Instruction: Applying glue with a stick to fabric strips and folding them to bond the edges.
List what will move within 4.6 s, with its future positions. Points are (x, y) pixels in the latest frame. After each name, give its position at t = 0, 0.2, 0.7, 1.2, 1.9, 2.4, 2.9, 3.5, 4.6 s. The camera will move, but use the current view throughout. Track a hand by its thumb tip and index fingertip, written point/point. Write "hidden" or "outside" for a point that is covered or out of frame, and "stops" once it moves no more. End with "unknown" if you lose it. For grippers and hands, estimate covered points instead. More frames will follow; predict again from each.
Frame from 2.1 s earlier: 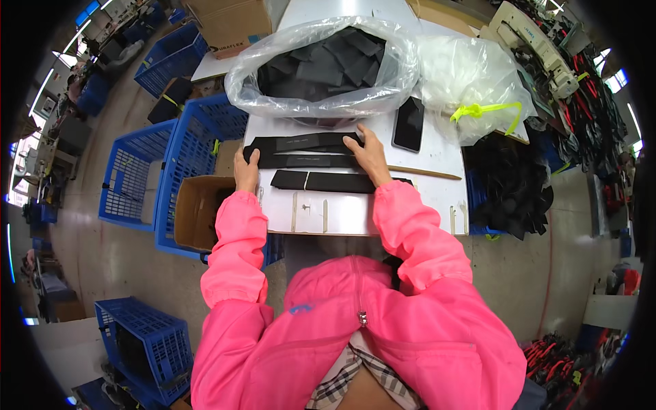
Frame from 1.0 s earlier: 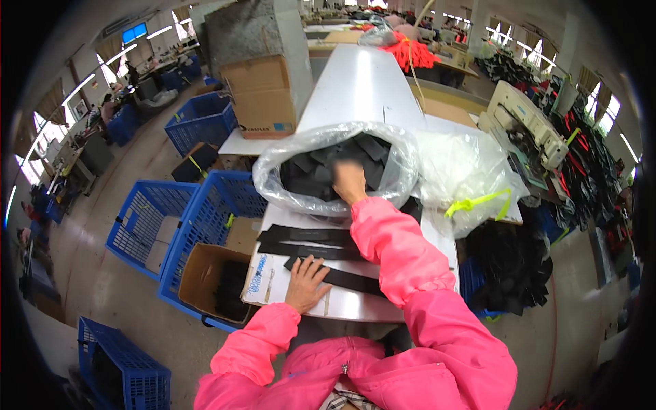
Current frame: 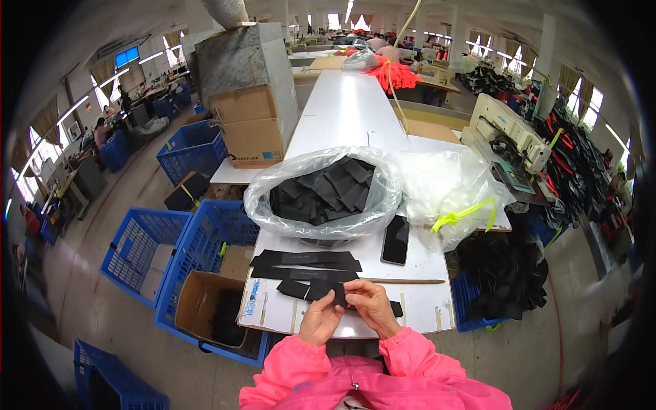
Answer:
short black fabric sleeve: (326, 292) (327, 291) (334, 300) (335, 313) (366, 300) (361, 294) (348, 291) (352, 298) (341, 268)
left hand: (330, 292)/(336, 287) (333, 293)/(338, 287) (339, 302)/(343, 296) (336, 310)/(336, 306) (367, 304)/(369, 290) (356, 295)/(358, 290) (344, 296)/(345, 294) (345, 287)/(347, 287) (349, 287)/(348, 289)
right hand: (350, 296)/(346, 286) (351, 296)/(348, 284) (362, 301)/(354, 292) (363, 308)/(353, 301) (377, 300)/(380, 293) (361, 294)/(360, 294) (349, 283)/(356, 295) (351, 282)/(355, 288) (368, 285)/(365, 262)

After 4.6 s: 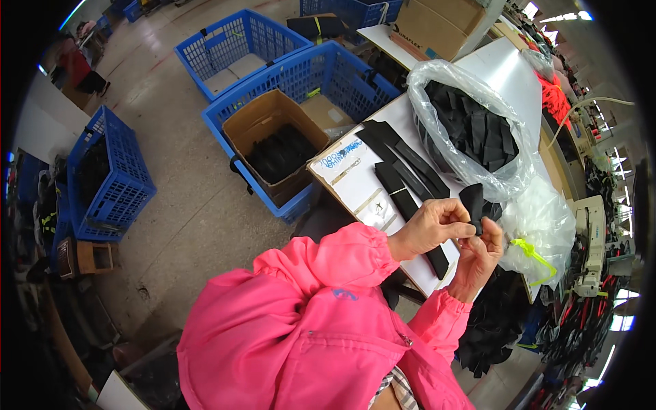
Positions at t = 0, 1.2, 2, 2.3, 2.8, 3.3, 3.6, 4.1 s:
short black fabric sleeve: (473, 205) (479, 224) (477, 212) (476, 231) (473, 227) (467, 222) (473, 214) (458, 211)
left hand: (474, 229)/(468, 228) (471, 239)/(465, 239) (474, 207)/(465, 213) (475, 217)/(464, 222) (475, 216)/(469, 217) (460, 213)/(458, 213) (462, 217)/(460, 218) (442, 219)/(446, 210)
right hand: (472, 239)/(487, 220) (476, 247)/(489, 230) (479, 227)/(482, 206) (486, 238)/(482, 206) (479, 238)/(480, 213) (475, 233)/(480, 220) (470, 226)/(486, 226) (453, 224)/(457, 228)

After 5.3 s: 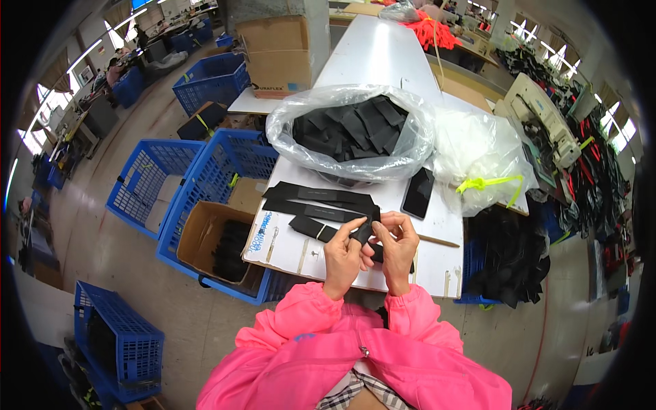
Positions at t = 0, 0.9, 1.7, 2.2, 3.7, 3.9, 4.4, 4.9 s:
short black fabric sleeve: (365, 228) (370, 234) (334, 238) (324, 235) (314, 229) (315, 224) (323, 234) (301, 225)
left hand: (359, 238)/(366, 220) (353, 235)/(368, 222) (321, 218)/(324, 212) (307, 209)/(322, 225) (312, 208)/(317, 214) (315, 204)/(319, 216) (332, 207)/(327, 228) (296, 197)/(299, 215)
right hand: (376, 227)/(384, 223) (380, 242)/(367, 246) (332, 245)/(328, 246) (319, 231)/(312, 245) (328, 246)/(320, 234) (323, 247)/(312, 231) (332, 260)/(327, 240) (420, 246)/(421, 240)

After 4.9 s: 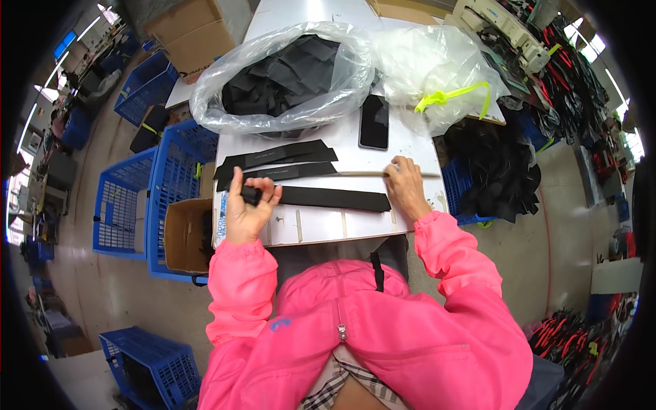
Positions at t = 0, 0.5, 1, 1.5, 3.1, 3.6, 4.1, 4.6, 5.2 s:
short black fabric sleeve: (251, 195) (260, 177) (262, 179) (251, 163) (320, 202) (285, 234) (316, 213) (316, 207) (306, 218)
wooden stick: (387, 173) (370, 200) (319, 207) (283, 183) (379, 178) stops
long black strip: hidden hidden hidden hidden hidden (315, 196) (312, 194) (370, 180) (349, 199)
left hand: (237, 168)/(245, 186) (245, 154)/(256, 167) (261, 156)/(273, 178) (274, 150)/(281, 182) (311, 217)/(303, 201) (287, 226)/(297, 221) (312, 227)/(313, 205) (310, 220)/(306, 198) (299, 189)/(311, 185)
right hand: (390, 178)/(390, 171) (413, 229)/(413, 222) (363, 233)/(355, 222) (335, 213)/(329, 208) (338, 196)/(340, 196) (314, 205)/(313, 192) (315, 194)/(317, 190) (411, 173)/(411, 171) (378, 207)/(375, 200)

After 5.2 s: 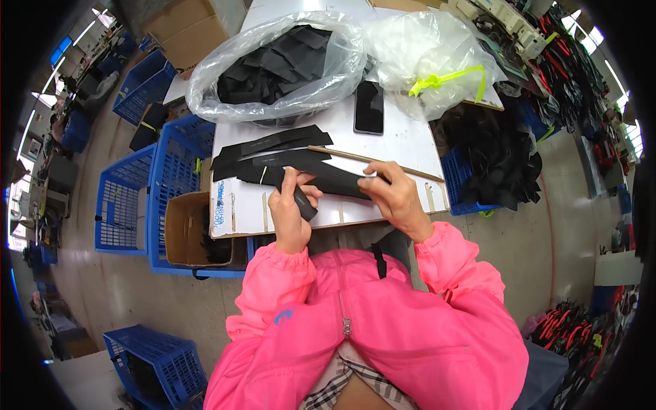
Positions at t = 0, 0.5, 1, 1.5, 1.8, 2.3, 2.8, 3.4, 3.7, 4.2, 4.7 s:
short black fabric sleeve: (301, 202) (294, 202) (282, 206) (284, 203) (275, 194) (261, 184) (259, 180) (278, 171) (287, 185) (287, 186) (307, 211)
long black strip: (343, 181) (336, 199) (337, 204) (328, 222) (320, 217) (305, 201) (301, 197) (315, 206) (321, 210) (325, 221) (309, 255)
left hand: (293, 172)/(306, 169) (313, 192)/(316, 196) (276, 183)/(288, 187) (281, 180)/(301, 177) (277, 176)/(284, 174) (266, 162)/(269, 178) (265, 161)/(268, 167) (295, 155)/(294, 163) (279, 147)/(285, 164) (302, 163)/(305, 170) (344, 223)/(343, 206)
right hand: (373, 189)/(370, 182) (330, 205)/(331, 187) (328, 207)/(331, 202) (314, 217)/(322, 217) (312, 217)/(313, 206) (304, 225)/(292, 201) (308, 222)/(295, 203) (319, 207)/(306, 198) (321, 214)/(315, 206) (314, 230)/(314, 214) (320, 206)/(308, 187)

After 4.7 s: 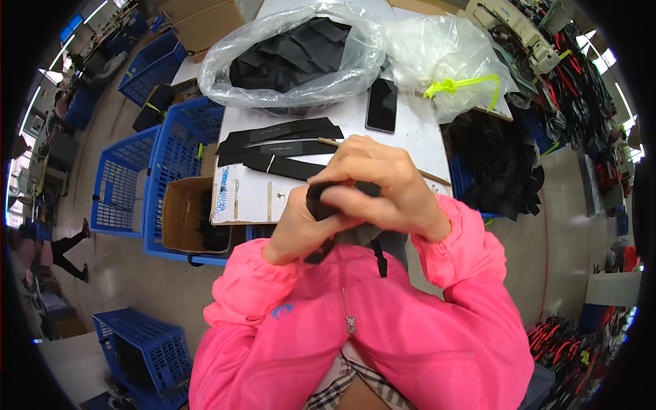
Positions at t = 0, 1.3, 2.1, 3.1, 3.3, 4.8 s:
short black fabric sleeve: (322, 203) (274, 164) (267, 169) (305, 191) (299, 186) (334, 215)
long black strip: (321, 249) (330, 205) (330, 202) hidden hidden hidden
left hand: (358, 218)/(357, 202) (270, 138)/(282, 133) (239, 143)/(267, 157) (356, 197)/(331, 209) (360, 192)/(334, 202) (347, 229)/(331, 214)
right hand: (337, 199)/(327, 178) (314, 214)/(325, 192) (309, 198)/(311, 190) (325, 233)/(321, 226) (321, 222)/(318, 217) (360, 213)/(348, 205)

